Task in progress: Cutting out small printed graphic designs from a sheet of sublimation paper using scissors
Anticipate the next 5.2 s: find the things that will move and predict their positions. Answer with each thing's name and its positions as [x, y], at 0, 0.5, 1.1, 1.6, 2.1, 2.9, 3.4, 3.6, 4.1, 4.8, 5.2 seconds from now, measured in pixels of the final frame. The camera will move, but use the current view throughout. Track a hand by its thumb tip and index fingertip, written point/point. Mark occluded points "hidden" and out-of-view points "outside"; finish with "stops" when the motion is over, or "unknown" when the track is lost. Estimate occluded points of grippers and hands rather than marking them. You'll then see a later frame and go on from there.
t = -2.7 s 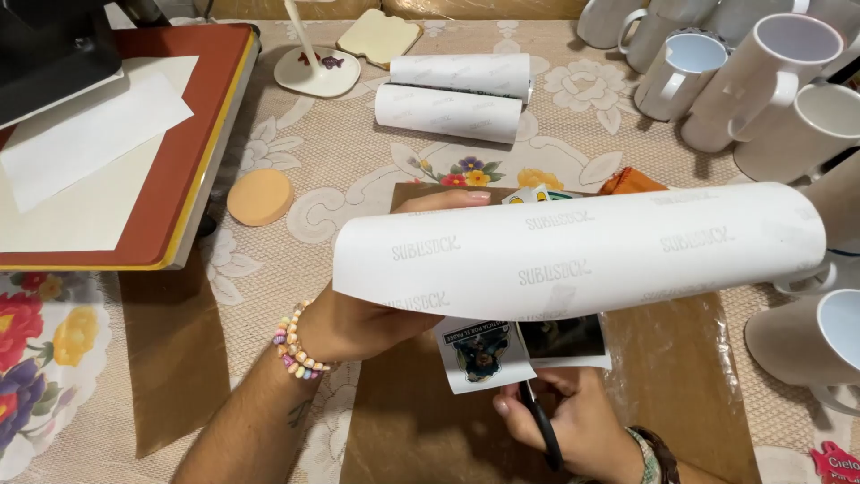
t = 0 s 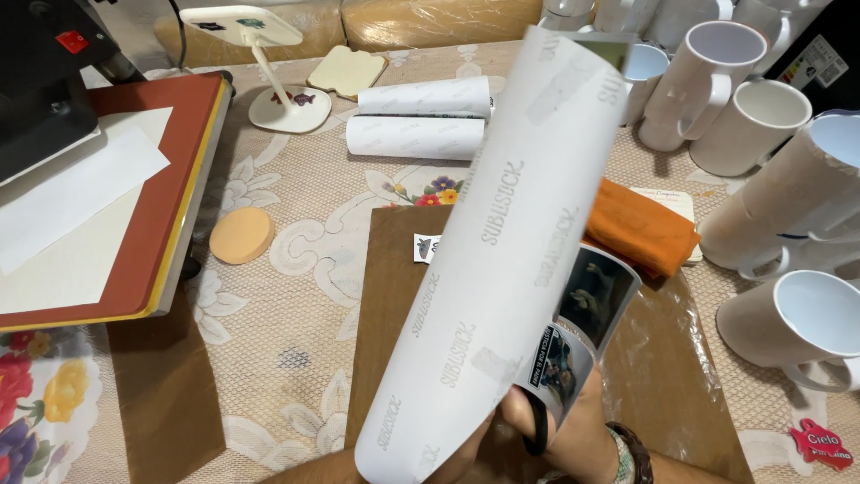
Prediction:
printed sublimation paper sheet: hidden hidden [511, 262] [503, 259] [501, 257] [482, 228] [531, 290] stops
black-handled scissors: [535, 414] [538, 410] [538, 407] [536, 395] [525, 392] [507, 387] [503, 417] stops
small dark photo cutout with white back: hidden hidden [601, 301] [595, 291] [598, 289] [549, 295] hidden hidden hidden hidden hidden
right hand: [505, 387]/[521, 321] [504, 380]/[525, 329] [507, 386]/[535, 325] [509, 383]/[523, 330] [508, 374]/[515, 338] [475, 412]/[499, 412] [472, 427]/[465, 416] [475, 423]/[475, 423] stops

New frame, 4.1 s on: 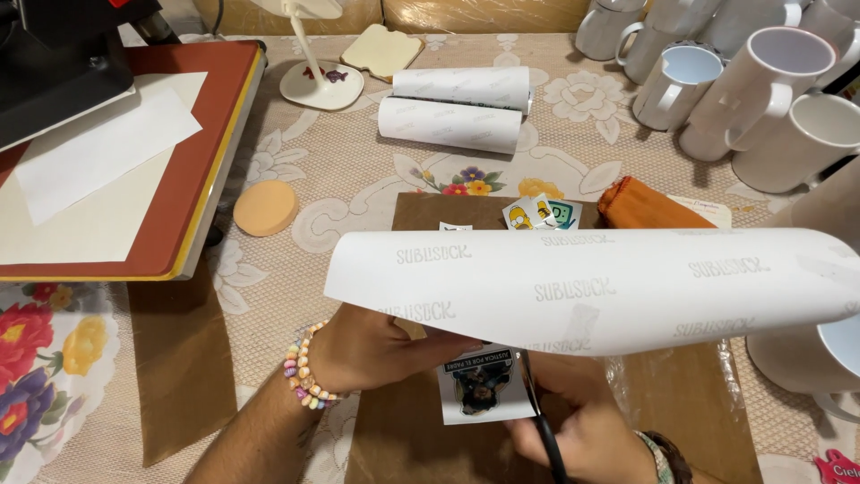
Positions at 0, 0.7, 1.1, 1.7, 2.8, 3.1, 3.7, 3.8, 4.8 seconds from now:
printed sublimation paper sheet: [580, 286] [582, 287] [577, 286] [575, 284] [603, 309] [604, 307] [616, 309] [615, 309] [584, 283]
black-handled scissors: [536, 410] [539, 416] [537, 411] [536, 407] [546, 406] [547, 407] [554, 409] [553, 409] [546, 396]
left hand: [472, 343]/[485, 308] [472, 348]/[479, 312] [469, 347]/[476, 309] [467, 345]/[468, 290] [501, 359]/[518, 253] [499, 358]/[517, 250] [502, 369]/[519, 271] [502, 369]/[518, 274] [445, 273]/[462, 281]
right hand: [507, 403]/[505, 408] [507, 405]/[506, 406] [504, 409]/[502, 411] [508, 413]/[528, 418] [491, 423]/[490, 377] [495, 411]/[492, 375] [497, 409]/[495, 364] [498, 407]/[495, 366] [514, 383]/[515, 380]

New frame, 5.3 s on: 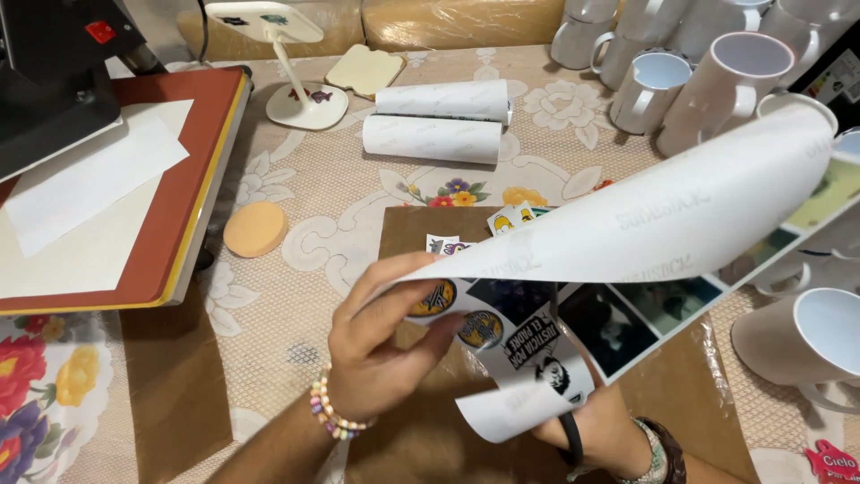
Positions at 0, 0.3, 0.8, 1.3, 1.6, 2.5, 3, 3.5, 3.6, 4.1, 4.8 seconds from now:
printed sublimation paper sheet: [625, 255] [637, 239] [543, 198] [489, 218] [464, 196] [489, 197] [435, 340] [453, 385] [451, 391] [436, 412] [425, 413]
black-handled scissors: [536, 403] [538, 401] [541, 398] [763, 285] [640, 366] [601, 301] [536, 352] [516, 337] [527, 332] [539, 340] [604, 469]
left hand: [461, 314]/[436, 277] [483, 354]/[422, 329] [440, 344]/[369, 307] [365, 245]/[366, 224] [439, 283]/[406, 257] [472, 313]/[392, 256] outside/[424, 472] [473, 369]/[465, 353] [477, 384]/[475, 370] [470, 415]/[493, 382] [464, 381]/[504, 363]

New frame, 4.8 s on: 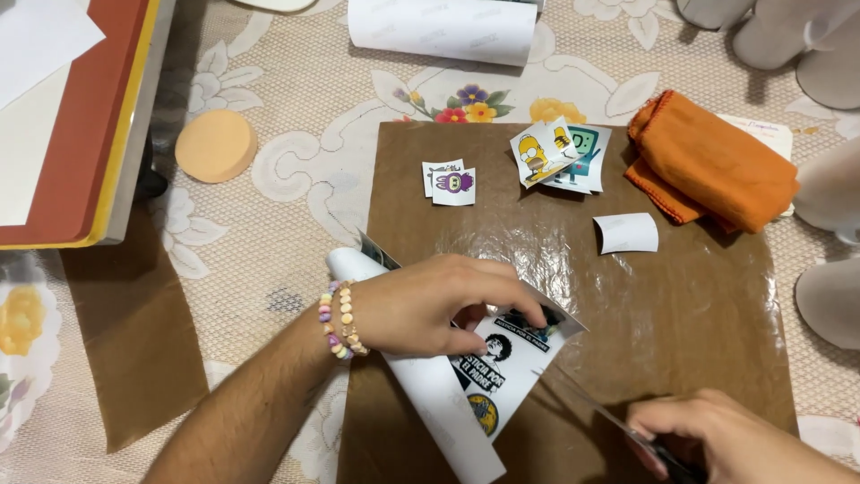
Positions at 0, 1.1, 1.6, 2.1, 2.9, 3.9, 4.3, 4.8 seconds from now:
printed sublimation paper sheet: [437, 383] [444, 392] [444, 391] [442, 391] [443, 396] [455, 374] [456, 375] [466, 372]
black-handled scissors: [632, 433] [603, 422] [601, 421] [594, 420] [582, 424] [668, 339] [609, 275] [617, 376]
small portrait cutout with black caption: [540, 317] [542, 343] [540, 342] [538, 342] [538, 355] [549, 311] [555, 302] [606, 237]
left hand: [484, 344]/[538, 328] [489, 363]/[544, 348] [489, 365]/[546, 350] [489, 363]/[545, 348] [489, 376]/[554, 360] [487, 335]/[563, 309] [490, 331]/[566, 314] [497, 336]/[511, 321]
right hand: outside/[670, 471] [577, 454]/[614, 444] [573, 450]/[611, 448] [572, 449]/[610, 449] [560, 456]/[598, 451] [620, 372]/[649, 363] [567, 287]/[591, 283] [563, 380]/[594, 353]

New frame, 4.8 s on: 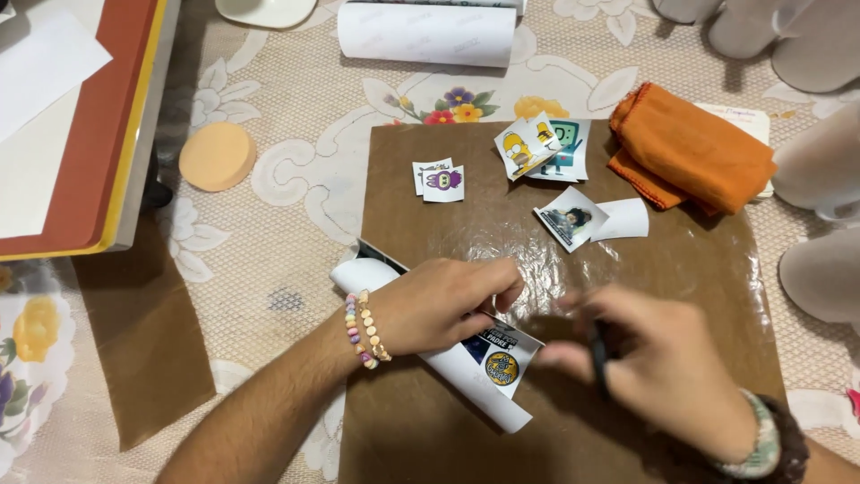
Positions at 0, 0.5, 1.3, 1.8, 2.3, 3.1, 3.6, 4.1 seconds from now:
printed sublimation paper sheet: [457, 356] [440, 342] [455, 247] [489, 199] [499, 191] [555, 150] [554, 157] [513, 135]
black-handled scissors: [598, 352] [572, 300] [583, 289] [607, 286] [628, 283] [620, 343] [618, 311] [620, 323]
left hand: [486, 322]/[496, 305] [440, 361]/[393, 376] [422, 318]/[418, 245] [451, 299]/[457, 229] [476, 297]/[473, 227] [443, 263]/[466, 253] [436, 257]/[443, 273] [411, 230]/[425, 157]
right hand: [547, 359]/[576, 332] [538, 327]/[565, 326] [552, 315]/[561, 300] [568, 310]/[563, 289] [579, 308]/[598, 287] [583, 325]/[602, 321] [580, 336]/[604, 337] [580, 355]/[623, 354]

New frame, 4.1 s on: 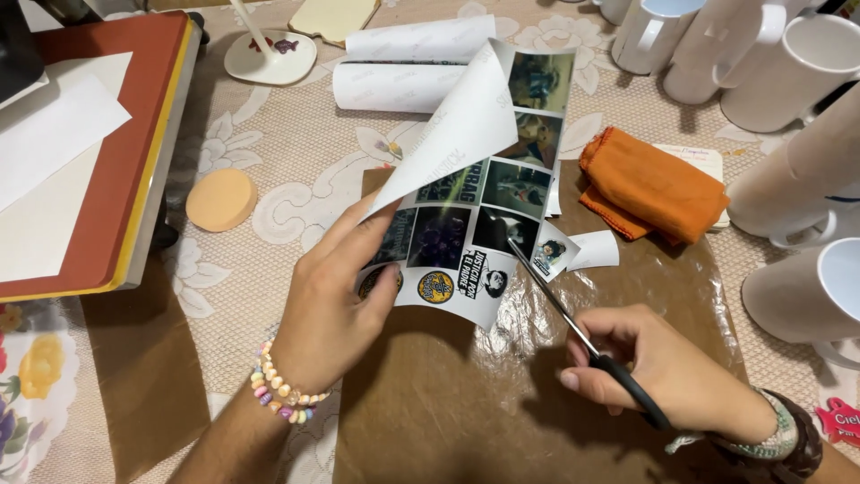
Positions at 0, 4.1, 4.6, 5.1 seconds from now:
printed sublimation paper sheet: [477, 181] [678, 315] [686, 320] [643, 269]
left hand: [391, 266]/[401, 202] [492, 415]/[491, 334] [495, 422]/[494, 341] [480, 381]/[474, 349]

